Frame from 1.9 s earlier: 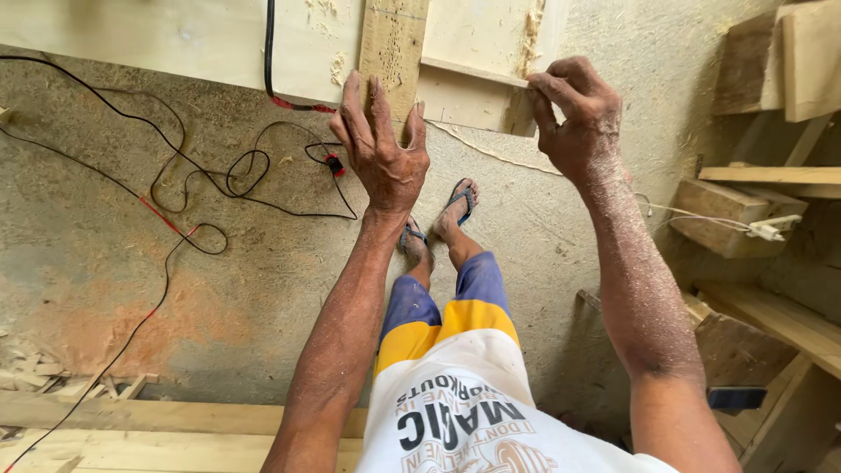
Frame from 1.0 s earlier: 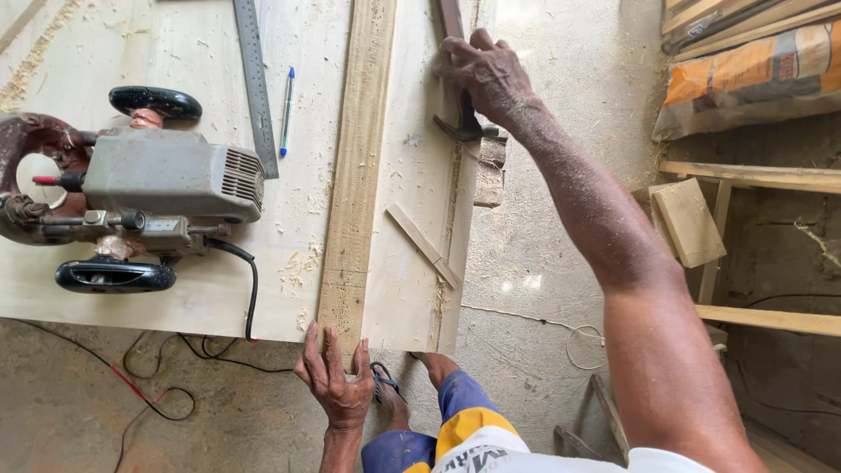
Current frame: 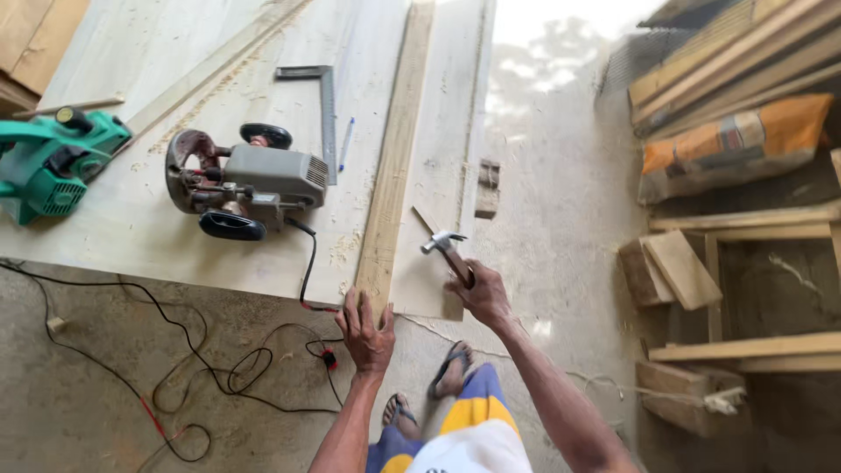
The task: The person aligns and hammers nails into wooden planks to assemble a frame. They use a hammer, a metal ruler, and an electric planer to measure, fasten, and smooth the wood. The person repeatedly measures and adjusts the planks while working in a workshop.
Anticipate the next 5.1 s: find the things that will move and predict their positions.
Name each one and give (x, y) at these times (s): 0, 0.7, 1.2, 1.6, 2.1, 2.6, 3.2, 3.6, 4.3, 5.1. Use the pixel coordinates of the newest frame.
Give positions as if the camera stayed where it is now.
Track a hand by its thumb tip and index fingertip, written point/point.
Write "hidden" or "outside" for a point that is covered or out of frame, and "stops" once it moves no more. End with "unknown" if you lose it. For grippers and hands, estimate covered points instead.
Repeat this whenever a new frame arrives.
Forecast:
claw hammer with wooden handle: (463, 272) (485, 258) (612, 171) (685, 163) outside outside outside outside outside outside
short thin wooden stick: (434, 234) (459, 241) (582, 155) (660, 142) outside outside outside outside outside outside
long straight wooden plank: (399, 138) (399, 138) (399, 138) (399, 138) (399, 138) (399, 138) outside outside outside outside
left hand: (388, 307)/(363, 291) (370, 327)/(346, 310) (385, 263)/(367, 249) (447, 37)/(443, 22) outside outside outside outside outside outside
right hand: (447, 284)/(461, 271) (480, 269)/(491, 265) (603, 174)/(608, 178) (666, 161)/(667, 167) outside outside outside outside outside outside

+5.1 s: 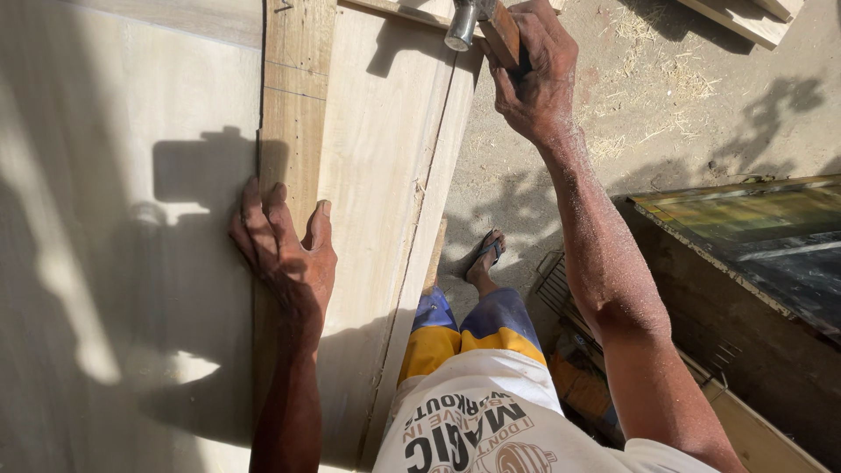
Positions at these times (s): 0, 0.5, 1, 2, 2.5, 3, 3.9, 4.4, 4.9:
claw hammer with wooden handle: (506, 42) (508, 46) (506, 49) (503, 52) (504, 57) (504, 60) (453, 96) (410, 17) (472, 13)
short thin wooden stick: (414, 13) (407, 18) (407, 21) (409, 26) (409, 27) (409, 30) outside stops
left hand: (327, 212)/(278, 188) (324, 200)/(285, 180) (323, 203)/(282, 183) (325, 196)/(290, 170) (327, 202)/(295, 173) (323, 201)/(294, 177) (336, 163)/(300, 140) (344, 150)/(309, 122) (336, 144)/(303, 122)
right hand: (492, 48)/(497, 28) (492, 48)/(498, 31) (490, 50)/(494, 33) (489, 58)/(491, 36) (493, 62)/(494, 41) (490, 66)/(493, 43) (443, 129)/(450, 60) (434, 55)/outside (457, 23)/outside

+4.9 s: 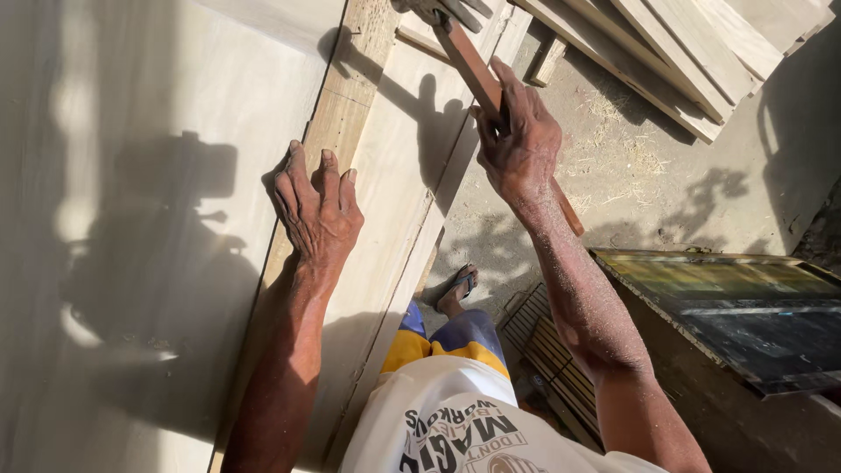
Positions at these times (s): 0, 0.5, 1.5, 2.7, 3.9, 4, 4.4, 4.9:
claw hammer with wooden handle: (489, 95) (512, 86) (540, 139) (509, 195) (446, 83) (464, 86) (467, 157) (472, 368)
short thin wooden stick: (434, 47) (437, 63) (460, 72) (453, 73) (420, 107) (420, 104) (424, 175) (414, 373)
left hand: (353, 180)/(329, 157) (343, 180)/(324, 157) (394, 43)/(421, 41) (392, 40)/(419, 39) (370, 110)/(384, 103) (365, 99)/(384, 86) (367, 186)/(392, 171) (377, 400)/(367, 390)
right hand: (475, 100)/(498, 56) (500, 93)/(507, 88) (503, 141)/(523, 137) (494, 186)/(486, 207) (437, 87)/(412, 13) (437, 85)/(426, 19) (459, 191)/(464, 179) (468, 381)/(475, 370)

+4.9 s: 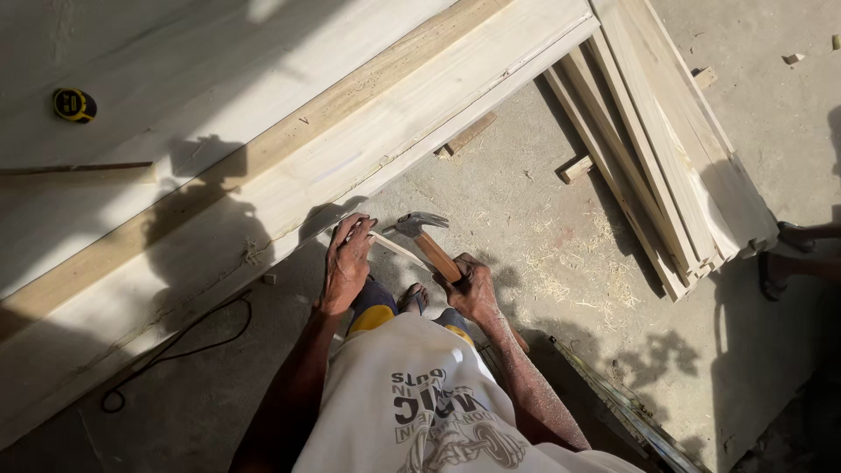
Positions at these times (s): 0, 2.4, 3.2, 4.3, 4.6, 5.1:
claw hammer with wooden handle: (447, 268) outside outside outside outside outside
short thin wooden stick: (399, 250) outside outside outside outside outside
long straight wooden plank: (223, 177) outside outside outside outside outside
left hand: (365, 240)/(367, 222) outside outside outside outside outside
right hand: (438, 278)/(448, 273) outside outside outside outside outside

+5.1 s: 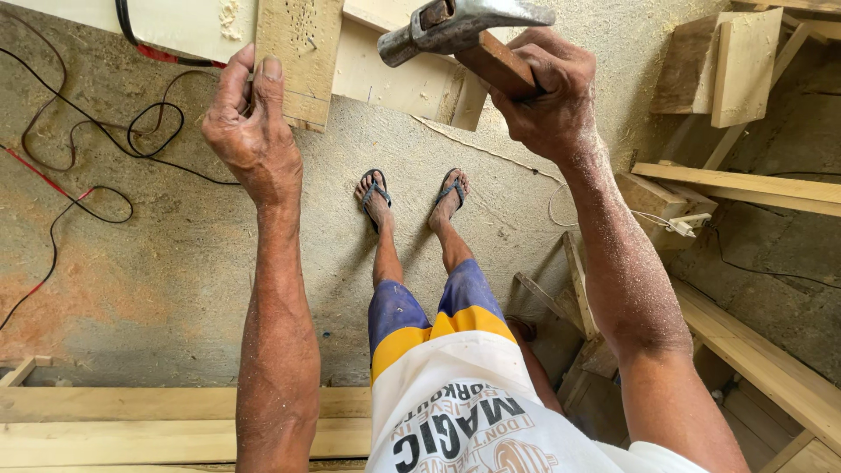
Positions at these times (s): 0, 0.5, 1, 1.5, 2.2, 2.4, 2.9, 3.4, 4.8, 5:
claw hammer with wooden handle: (502, 67) (507, 64) (485, 56) (502, 79) outside outside outside outside outside outside
short thin wooden stick: (371, 18) (408, 39) hidden hidden outside outside outside outside outside hidden
long straight wooden plank: (298, 53) (298, 50) outside outside outside outside outside outside hidden hidden
left hand: (275, 70)/(260, 54) (291, 68)/(270, 49) (318, 40)/(308, 32) (331, 41)/(318, 26) outside outside outside outside outside outside
right hand: (484, 80)/(498, 64) (485, 75)/(505, 66) (491, 89)/(512, 37) (473, 93)/(489, 24) outside outside outside outside outside outside

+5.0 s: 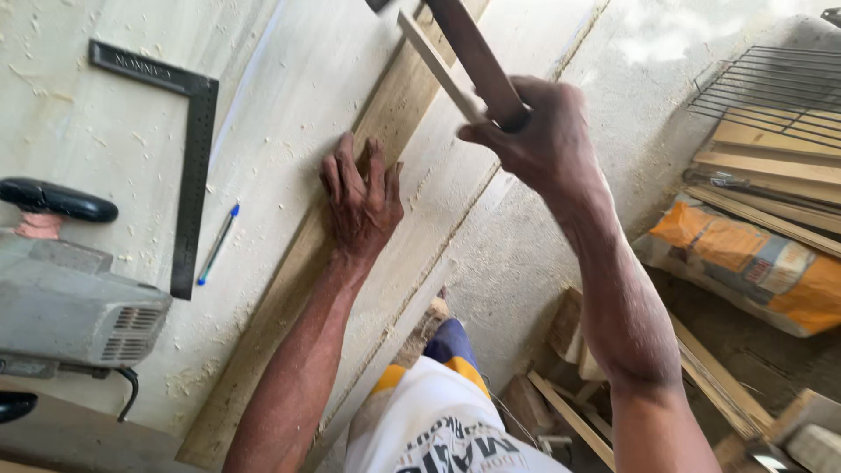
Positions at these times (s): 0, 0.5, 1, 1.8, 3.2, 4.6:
claw hammer with wooden handle: (491, 81) (530, 105) (540, 83) (508, 168) outside outside
short thin wooden stick: (440, 68) (391, 56) (391, 56) (473, 62) outside outside
left hand: (397, 167)/(372, 140) (403, 165)/(379, 139) (398, 166)/(373, 138) (462, 143)/(455, 130) outside outside
right hand: (471, 132)/(490, 118) (511, 93)/(511, 46) (531, 94)/(550, 47) (482, 183)/(491, 163) outside outside

